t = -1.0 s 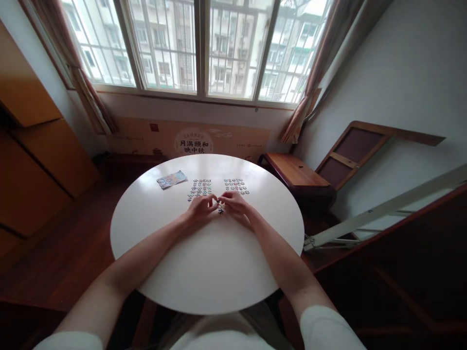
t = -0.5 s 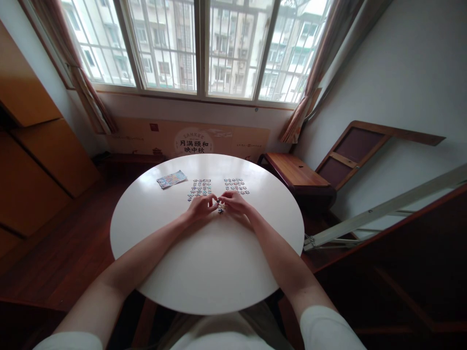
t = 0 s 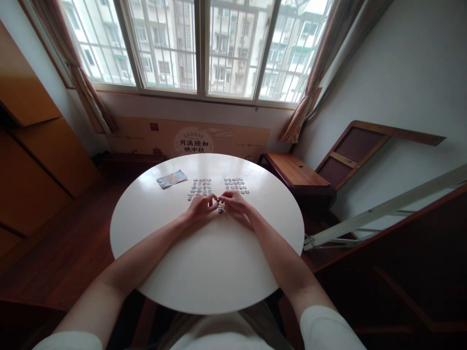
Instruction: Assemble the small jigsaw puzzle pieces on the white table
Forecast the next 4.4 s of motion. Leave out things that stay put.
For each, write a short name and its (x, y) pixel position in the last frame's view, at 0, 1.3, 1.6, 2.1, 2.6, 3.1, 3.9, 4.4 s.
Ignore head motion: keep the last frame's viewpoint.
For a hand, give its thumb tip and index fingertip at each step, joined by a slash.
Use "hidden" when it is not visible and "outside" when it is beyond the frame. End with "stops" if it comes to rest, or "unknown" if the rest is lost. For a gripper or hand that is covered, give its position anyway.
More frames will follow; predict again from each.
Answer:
small jigsaw piece: hidden (201, 195) (204, 199) (205, 199) (205, 199) (204, 199) (214, 203) (216, 204)
left hand: (218, 204)/(217, 202) (202, 196)/(200, 194) (205, 202)/(203, 202) (205, 203)/(204, 200) (204, 203)/(205, 202) (203, 202)/(204, 201) (213, 207)/(216, 203) (214, 208)/(219, 204)

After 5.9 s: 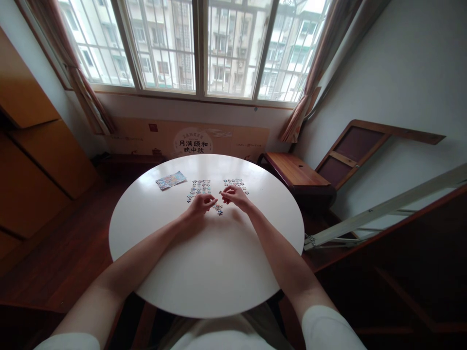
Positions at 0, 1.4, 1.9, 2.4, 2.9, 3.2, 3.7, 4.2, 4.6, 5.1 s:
left hand: (218, 200)/(215, 206) (218, 199)/(216, 197) stops

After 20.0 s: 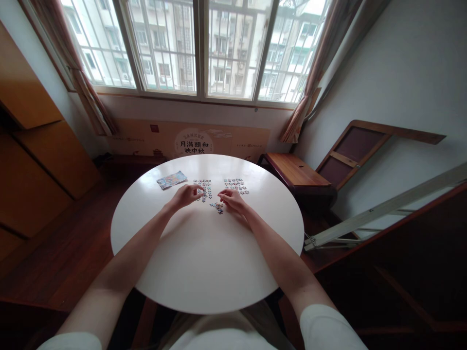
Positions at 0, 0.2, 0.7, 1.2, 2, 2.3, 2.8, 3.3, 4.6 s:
left hand: (203, 195)/(203, 192) (203, 195)/(204, 193) (205, 198)/(206, 196) (209, 202)/(209, 200) (209, 203)/(210, 201) (209, 202)/(210, 200) (208, 202)/(210, 198) (205, 198)/(206, 195) (211, 209)/(215, 210)
right hand: (218, 196)/(218, 197) (218, 196)/(218, 197) (218, 196)/(218, 198) (218, 196)/(218, 198) (218, 196)/(218, 198) (217, 196)/(218, 198) (217, 196)/(218, 198) (215, 201)/(215, 201) (221, 205)/(217, 203)

